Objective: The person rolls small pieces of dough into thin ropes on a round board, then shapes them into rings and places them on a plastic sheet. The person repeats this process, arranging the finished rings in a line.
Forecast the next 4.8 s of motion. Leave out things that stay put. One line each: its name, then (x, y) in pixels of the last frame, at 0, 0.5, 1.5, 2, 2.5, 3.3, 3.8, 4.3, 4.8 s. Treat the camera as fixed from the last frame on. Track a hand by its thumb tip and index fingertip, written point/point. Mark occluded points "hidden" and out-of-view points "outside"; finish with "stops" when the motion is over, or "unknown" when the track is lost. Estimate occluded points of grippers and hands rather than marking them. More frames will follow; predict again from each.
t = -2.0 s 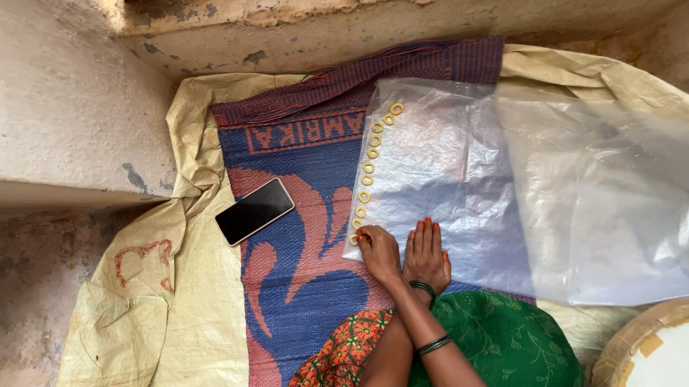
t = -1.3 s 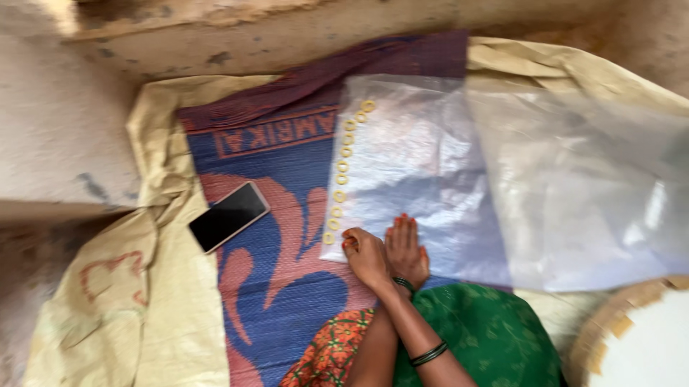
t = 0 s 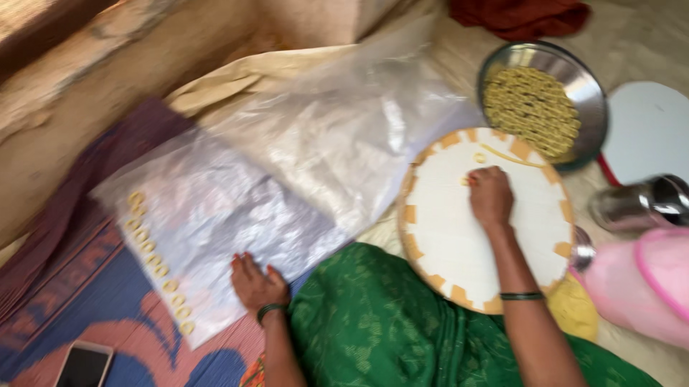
small yellow dough ring: (466, 181) (315, 215) (187, 330) (173, 334) stops
small yellow dough ring: (480, 158) (480, 158) (480, 158) (480, 158) (467, 159) (409, 153) (200, 300) (187, 317) (176, 329)
left hand: (267, 269)/(244, 254) (260, 266)/(239, 250) (265, 261)/(244, 245) (263, 265)/(247, 251) (262, 268)/(245, 251) (260, 264)/(241, 248) (254, 257)/(240, 238) (252, 255)/(238, 239) (256, 259)/(239, 240)
right hand: (472, 180)/(470, 180) (331, 208)/(327, 202) (200, 320)/(197, 316) (235, 274)/(228, 269) (472, 158)/(471, 151) (416, 153)/(416, 152) (200, 291)/(202, 289) (191, 311)/(190, 307) (197, 301)/(193, 293)

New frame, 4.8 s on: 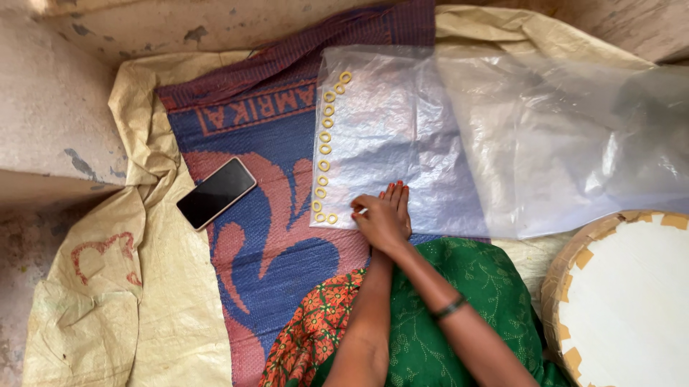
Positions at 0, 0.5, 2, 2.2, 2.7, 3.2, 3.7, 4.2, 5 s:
left hand: (401, 212)/(401, 187) (323, 216)/(313, 202) (486, 200)/(494, 177) (613, 293)/(638, 270) (667, 268)/(672, 263) (642, 289)/(653, 294) outside (685, 355)/outside (674, 381)/outside
right hand: (354, 212)/(354, 203) (616, 293)/(616, 285) (641, 372)/(638, 365) (653, 385)/(648, 375) outside outside outside outside outside

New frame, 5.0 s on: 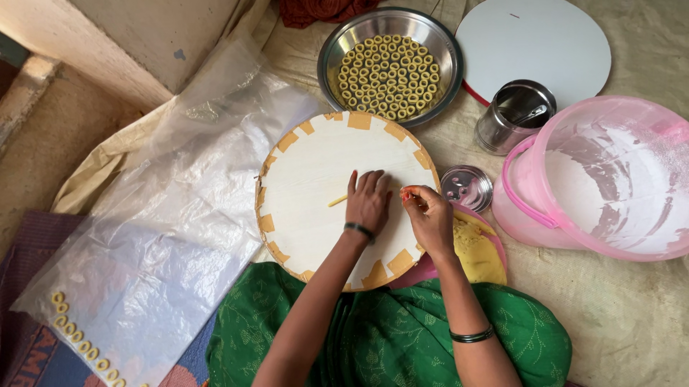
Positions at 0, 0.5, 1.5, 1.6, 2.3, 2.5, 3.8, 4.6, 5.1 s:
thin yellow dough rope: (358, 193) (357, 169) (355, 173) (351, 168) (354, 184) (347, 169) (344, 181) (338, 172) (356, 207)
left hand: (388, 195)/(385, 174) (357, 167)/(329, 139) (359, 164)/(325, 139) (354, 157)/(322, 132) (366, 188)/(336, 159) (351, 155)/(319, 131) (354, 181)/(328, 149) (354, 146)/(319, 128) (396, 232)/(367, 194)

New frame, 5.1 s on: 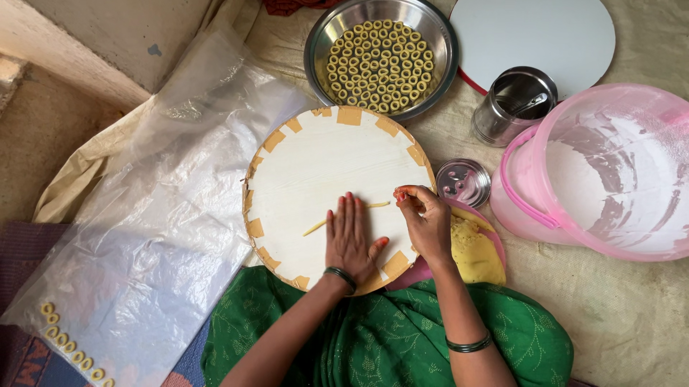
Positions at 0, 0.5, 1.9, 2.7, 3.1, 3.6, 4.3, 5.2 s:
thin yellow dough rope: (344, 212) (333, 180) (352, 209) (339, 181) (348, 209) (335, 164) (339, 200) (347, 209)
left hand: (388, 236)/(357, 197) (376, 154)/(345, 127) (417, 238)/(392, 194) (370, 171)/(336, 139) (364, 245)/(337, 204) (333, 154)/(301, 123) (347, 206)/(317, 171) (356, 236)/(333, 194)
right hand: (400, 197)/(397, 191) (401, 191)/(399, 186) (412, 190)/(410, 184) (415, 187)/(412, 181) (411, 191)/(409, 185) (408, 187)/(406, 182) (406, 192)/(403, 188) (405, 193)/(401, 189)

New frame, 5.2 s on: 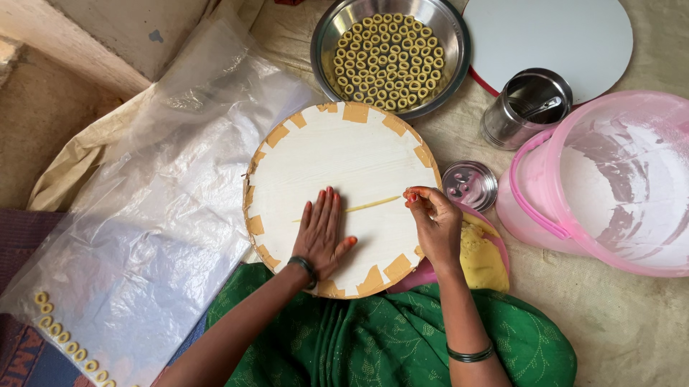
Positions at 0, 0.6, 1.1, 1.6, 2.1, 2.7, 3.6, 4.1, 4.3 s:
thin yellow dough rope: (350, 210) (333, 164) (341, 201) (337, 173) (348, 216) (344, 185) (351, 183) (363, 203) (362, 213)
left hand: (359, 237)/(337, 193) (335, 142)/(308, 107) (361, 217)/(338, 175) (375, 132)/(343, 102) (405, 225)/(384, 184) (401, 158)/(375, 123) (411, 158)/(384, 126) (426, 222)/(413, 180) (428, 240)/(411, 197)

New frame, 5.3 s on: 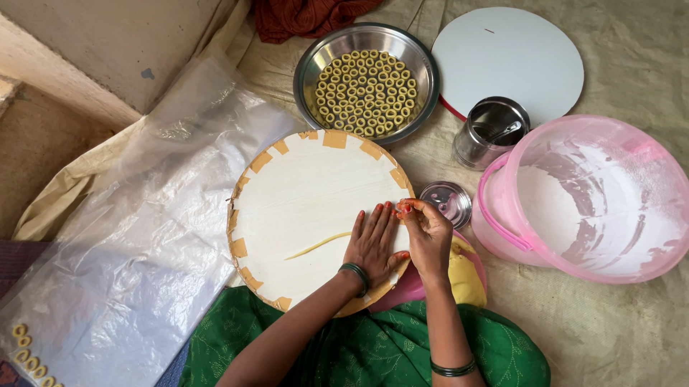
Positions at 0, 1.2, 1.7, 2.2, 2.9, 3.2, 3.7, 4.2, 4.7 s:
thin yellow dough rope: (347, 234) (346, 208) (346, 219) (335, 223) (337, 233) (337, 218) (335, 220) (335, 216) (336, 225)
left hand: (408, 249)/(393, 207) (409, 196)/(394, 156) (377, 216)/(364, 179) (329, 219)/(306, 182) (345, 241)/(320, 199) (344, 209)/(317, 173) (353, 222)/(337, 181) (366, 194)/(337, 161) (377, 222)/(357, 181)

